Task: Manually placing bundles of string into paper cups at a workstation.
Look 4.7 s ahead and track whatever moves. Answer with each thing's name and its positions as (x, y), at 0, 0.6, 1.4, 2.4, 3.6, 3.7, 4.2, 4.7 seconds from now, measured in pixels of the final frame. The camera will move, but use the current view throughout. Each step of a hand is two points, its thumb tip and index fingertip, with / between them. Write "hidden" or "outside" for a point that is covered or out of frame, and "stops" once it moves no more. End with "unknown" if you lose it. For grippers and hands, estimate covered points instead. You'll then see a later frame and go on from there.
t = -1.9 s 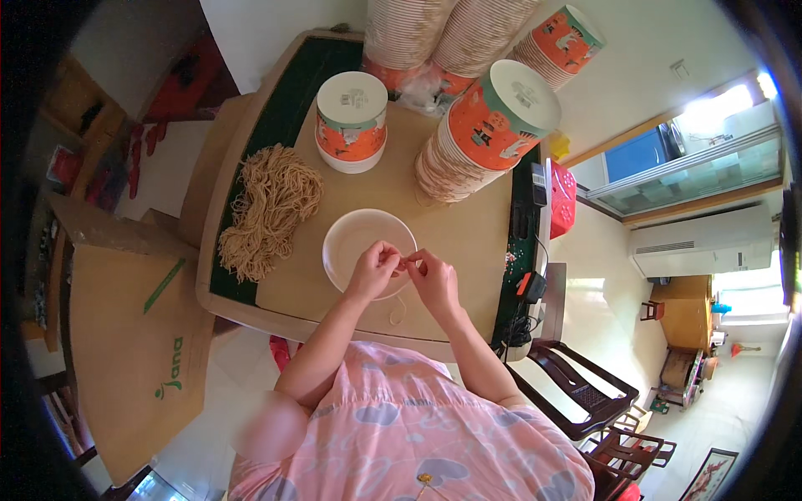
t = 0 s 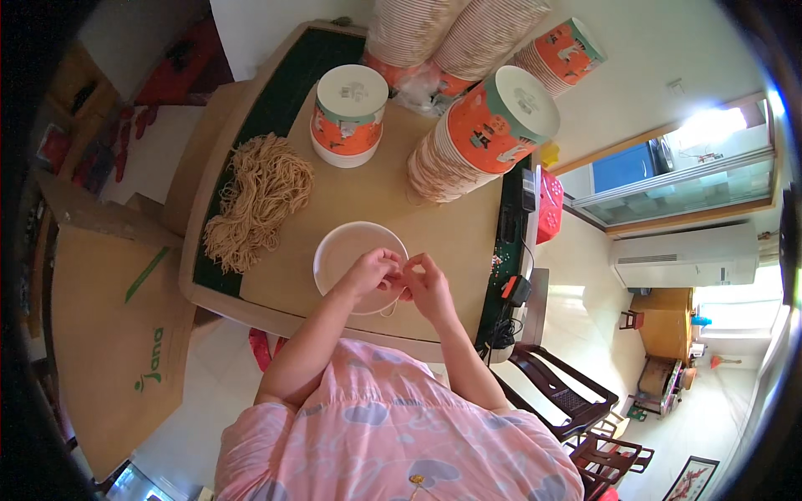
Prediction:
orange paper cup with white interior: (358, 263) (359, 263) (367, 253) (360, 257) (365, 305) (364, 306) (349, 295) (352, 299)
piece of tan string: (397, 294) (395, 298) (395, 296) (395, 294) (385, 282) (387, 288) (385, 297) (392, 301)
left hand: (395, 264)/(401, 263) (387, 272)/(390, 271) (398, 274)/(398, 269) (389, 269)/(392, 264) (381, 269)/(385, 280) (379, 279)/(381, 291) (377, 285)/(385, 288) (385, 296)/(385, 302)
right hand: (406, 268)/(407, 267) (415, 283)/(410, 259) (407, 279)/(412, 249) (399, 282)/(408, 256) (404, 291)/(406, 287) (401, 291)/(403, 287) (391, 305)/(393, 302) (395, 310)/(398, 305)

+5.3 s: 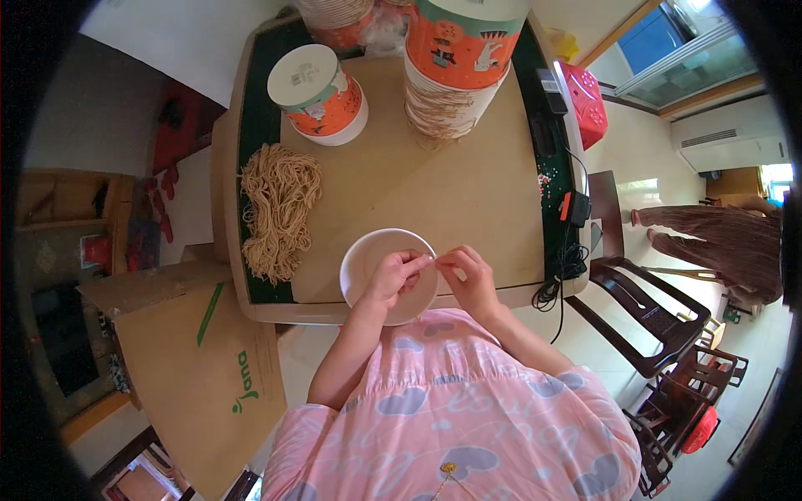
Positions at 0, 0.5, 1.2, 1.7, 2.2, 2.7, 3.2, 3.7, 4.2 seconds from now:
piece of tan string: (435, 261) (435, 266) (428, 265) (425, 266) (423, 263) (422, 263) (415, 263) stops
left hand: (428, 258)/(427, 264) (430, 264)/(430, 264) (427, 275)/(425, 271) (422, 270)/(420, 267) (418, 265)/(415, 262) (417, 266)/(416, 264) (408, 266)/(408, 266) stops
right hand: (441, 268)/(443, 262) (442, 271)/(446, 268) (434, 262)/(434, 259) (432, 270)/(429, 264) (431, 266)/(430, 264) (431, 269)/(429, 263) (426, 269)/(425, 263) (427, 269)/(428, 264) (417, 271)/(418, 266)

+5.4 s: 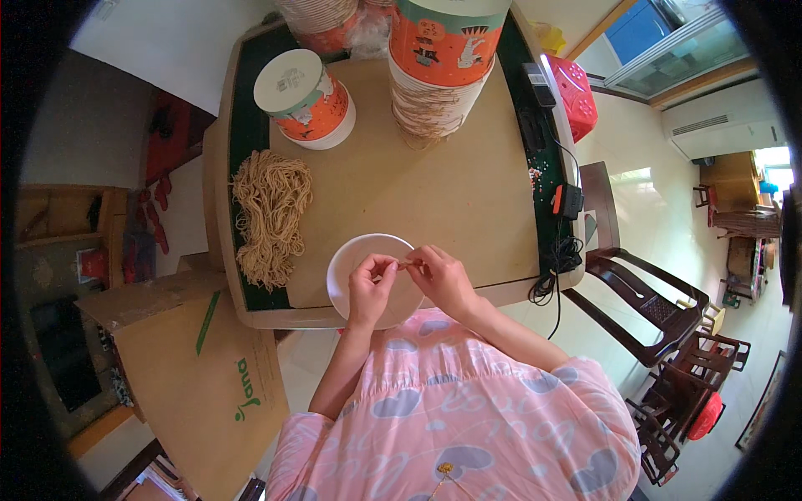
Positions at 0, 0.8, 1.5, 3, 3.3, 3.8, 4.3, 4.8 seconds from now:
orange paper cup with white interior: (375, 279) (375, 280) (373, 277) (373, 274) (371, 271) (372, 271) (371, 261) (388, 213)
piece of tan string: (403, 263) (401, 266) (402, 265) (409, 269) (412, 276) (421, 281) (418, 262) (374, 223)
left hand: (394, 265)/(396, 264) (398, 266)/(397, 259) (395, 261)/(396, 265) (403, 271)/(406, 275) (408, 278)/(410, 284) (416, 294)/(418, 298) (411, 291)/(418, 290) (359, 269)/(364, 252)
right hand: (412, 269)/(412, 260) (411, 269)/(414, 264) (413, 268)/(414, 266) (415, 269)/(417, 262) (416, 276)/(418, 270) (423, 266)/(424, 262) (425, 238)/(423, 235) (401, 226)/(386, 213)

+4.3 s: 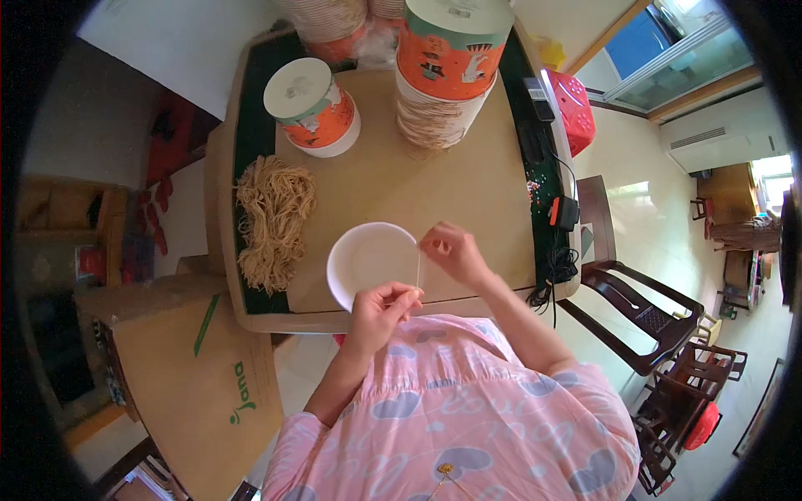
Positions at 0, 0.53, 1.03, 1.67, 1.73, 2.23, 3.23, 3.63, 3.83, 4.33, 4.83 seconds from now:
orange paper cup with white interior: (373, 267) (391, 220) (392, 220) (404, 216) (404, 216) (398, 224) (388, 221) (389, 223) (388, 223) (386, 227) (391, 233)
piece of tan string: (419, 269) (377, 229) (388, 257) (372, 261) (372, 252) (405, 247) (404, 251) (415, 245) (414, 246) (425, 254) (437, 250)
left hand: (412, 296)/(418, 296) (362, 274)/(367, 257) (391, 270)/(393, 265) (381, 283)/(379, 268) (386, 282)/(386, 263) (399, 246)/(400, 236) (404, 251)/(405, 238) (407, 254)/(411, 237) (407, 255)/(411, 238) (424, 262)/(426, 243) (432, 248)/(431, 245)
right hand: (426, 246)/(424, 243) (403, 233)/(390, 220) (445, 284)/(439, 272) (438, 266)/(438, 254) (438, 269)/(439, 259) (425, 249)/(423, 245) (422, 255)/(422, 250) (422, 252)/(422, 247) (422, 255)/(422, 248) (432, 254)/(433, 252) (441, 252)/(442, 248)

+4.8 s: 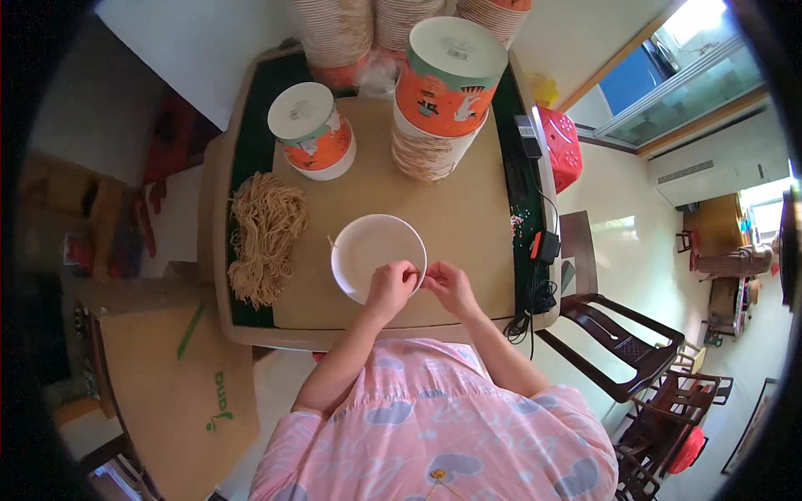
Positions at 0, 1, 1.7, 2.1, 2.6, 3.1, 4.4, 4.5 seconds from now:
orange paper cup with white interior: (377, 258) (384, 268) (383, 268) (382, 268) (381, 267) (384, 270) (369, 276) (370, 276)
left hand: (415, 275)/(414, 271) (415, 280)/(415, 284) (411, 285)/(410, 290) (415, 271)/(423, 279) (421, 275)/(420, 289) stops
right hand: (424, 279)/(425, 275) (423, 288)/(426, 279) (420, 292)/(420, 285) (429, 289)/(431, 284) (434, 295)/(432, 288) (416, 296)/(417, 290) (424, 285)/(427, 286) (424, 285)/(427, 286)

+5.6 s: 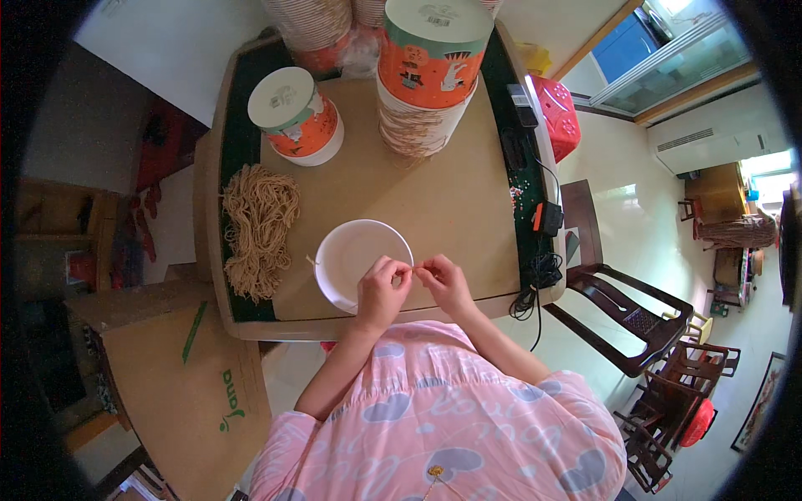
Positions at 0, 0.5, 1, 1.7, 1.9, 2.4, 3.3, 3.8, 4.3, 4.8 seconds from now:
orange paper cup with white interior: (362, 266) (362, 267) (359, 267) (357, 263) (357, 263) (358, 267) (353, 267) (354, 268) (371, 272) (352, 203)
piece of tan string: (414, 269) (414, 270) (409, 270) (397, 269) (396, 269) (398, 269) (392, 267) (405, 275) (414, 255) (372, 214)
left hand: (408, 272)/(405, 270) (409, 275)/(408, 272) (404, 273)/(401, 275) (389, 270)/(389, 269) (390, 269)/(389, 266) (395, 272)/(392, 271) (388, 265)/(385, 270) (400, 279)/(399, 282) (402, 266)/(403, 270) (343, 237)/(348, 241)
right hand: (417, 271)/(417, 269) (419, 270)/(416, 272) (414, 274)/(413, 271) (406, 272)/(406, 267) (405, 273)/(405, 268) (406, 271)/(407, 269) (400, 271)/(401, 266) (408, 275)/(411, 270) (426, 255)/(429, 251) (420, 208)/(413, 197)

